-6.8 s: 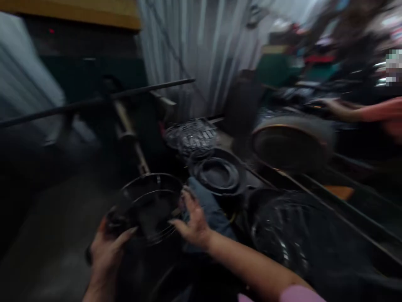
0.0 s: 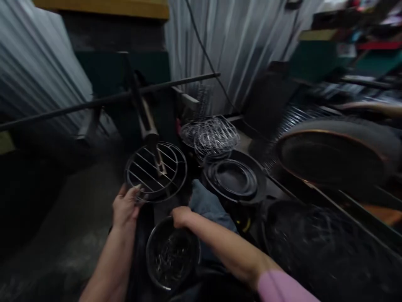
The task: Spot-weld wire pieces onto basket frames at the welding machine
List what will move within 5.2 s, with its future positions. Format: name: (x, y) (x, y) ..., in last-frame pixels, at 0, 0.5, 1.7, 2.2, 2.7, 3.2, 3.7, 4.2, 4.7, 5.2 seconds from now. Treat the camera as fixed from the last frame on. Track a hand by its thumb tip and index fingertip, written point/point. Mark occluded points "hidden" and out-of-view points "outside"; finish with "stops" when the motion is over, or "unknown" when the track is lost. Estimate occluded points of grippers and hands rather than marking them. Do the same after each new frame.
round wire basket frame: (155, 171) (154, 167) (141, 167) (141, 171) (141, 172) (140, 171) (139, 169) stops
short wire piece: hidden hidden hidden (199, 203) (176, 179) (165, 176) (160, 173) (159, 170) (158, 170) (162, 174)
left hand: (140, 185)/(132, 183) (136, 177)/(128, 175) (129, 181)/(118, 174) (127, 182)/(114, 175) (128, 183)/(114, 175) (125, 182)/(112, 174) (123, 179)/(113, 171) (124, 175)/(115, 168) (123, 174)/(116, 167) (125, 174)/(119, 169)
right hand: (176, 223)/(168, 219) (179, 180)/(182, 175) (198, 208)/(196, 211) (197, 199)/(199, 197) (176, 179)/(177, 178) (165, 175)/(164, 176) (160, 173)/(162, 174) (159, 170)/(161, 170) (158, 169)/(160, 169) (162, 173)/(163, 173)

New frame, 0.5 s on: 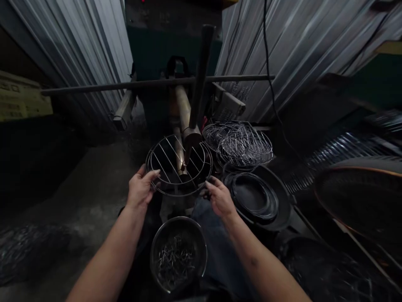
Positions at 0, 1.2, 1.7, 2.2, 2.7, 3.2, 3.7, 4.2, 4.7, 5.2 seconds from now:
round wire basket frame: (179, 164) (167, 161) (166, 166) (166, 167) (166, 166) (165, 163) (166, 161) (165, 160) (167, 162) (171, 164)
short wire piece: hidden hidden (217, 215) (202, 184) (189, 177) (185, 174) (185, 170) (184, 169) (187, 175) (189, 177)
left hand: (160, 171)/(151, 166) (153, 173)/(143, 163) (152, 175)/(139, 163) (152, 176)/(139, 164) (150, 175)/(137, 162) (149, 170)/(139, 158) (150, 167)/(141, 155) (149, 165)/(141, 155) (150, 165)/(144, 157) (151, 168)/(146, 158)
right hand: (204, 186)/(206, 180) (217, 222)/(214, 224) (217, 211)/(217, 208) (203, 185)/(202, 184) (190, 177)/(187, 177) (186, 174)/(186, 174) (186, 170)/(187, 170) (185, 169)/(185, 169) (188, 175)/(188, 174) (190, 173)/(190, 173)

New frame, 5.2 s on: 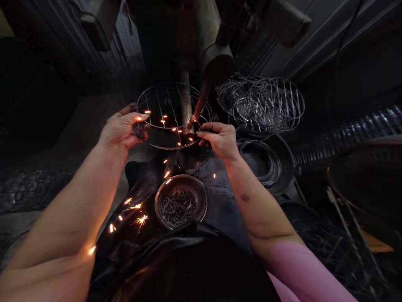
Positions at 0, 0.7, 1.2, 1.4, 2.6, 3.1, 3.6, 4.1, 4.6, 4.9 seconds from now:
round wire basket frame: (173, 115) (169, 119) (165, 116) (155, 111) (162, 116) (166, 115) (168, 110) (168, 110) (170, 107) (170, 106)
short wire piece: hidden hidden hidden hidden (226, 189) (196, 138) (194, 133) (192, 129) (192, 125) (192, 124)
left hand: (147, 118)/(139, 105) (144, 119)/(137, 109) (143, 119)/(131, 108) (138, 121)/(122, 108) (145, 126)/(130, 116) (147, 125)/(131, 115) (150, 121)/(134, 110) (150, 119)/(136, 108) (150, 113)/(137, 104) (150, 112)/(138, 103)
right hand: (196, 129)/(197, 129) (183, 201)/(180, 201) (236, 202)/(232, 205) (238, 204)/(233, 204) (237, 199)/(230, 199) (201, 138)/(196, 139) (198, 134)/(195, 133) (195, 129)/(193, 129) (196, 124)/(194, 127) (194, 122)/(192, 122)

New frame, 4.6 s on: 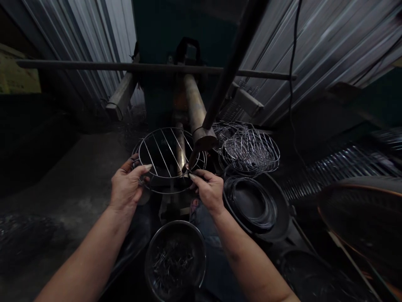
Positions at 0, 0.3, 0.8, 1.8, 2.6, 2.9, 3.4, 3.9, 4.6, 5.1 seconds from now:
short wire piece: hidden hidden hidden hidden (187, 210) (185, 182) (184, 182) (187, 175) (186, 177) hidden
left hand: (152, 165)/(140, 155) (152, 163)/(141, 154) (151, 161)/(142, 153) (148, 151)/(141, 149) (146, 160)/(133, 153) (150, 168)/(138, 161) (149, 168)/(138, 160) (155, 160)/(143, 155) stops
right hand: (191, 173)/(190, 174) (190, 171)/(188, 170) (191, 177)/(189, 176) (176, 258)/(173, 254) (188, 213)/(183, 211) (187, 184)/(182, 181) (186, 185)/(183, 182) (190, 177)/(188, 176) (189, 179)/(188, 178) (191, 192)/(189, 186)

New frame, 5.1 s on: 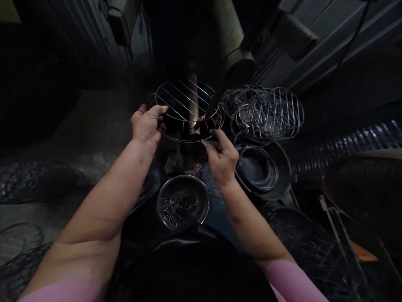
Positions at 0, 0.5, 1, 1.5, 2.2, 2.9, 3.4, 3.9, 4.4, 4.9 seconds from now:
short wire piece: hidden hidden hidden (194, 179) (199, 130) (200, 130) (200, 127) (199, 130) hidden hidden
right hand: (203, 144)/(201, 138) (176, 199)/(174, 200) (181, 206)/(172, 201) (199, 186)/(194, 183) (202, 130)/(198, 130) (204, 132)/(202, 133) (203, 127)/(201, 129) (201, 130)/(201, 131) (205, 145)/(205, 139) (184, 207)/(179, 206)

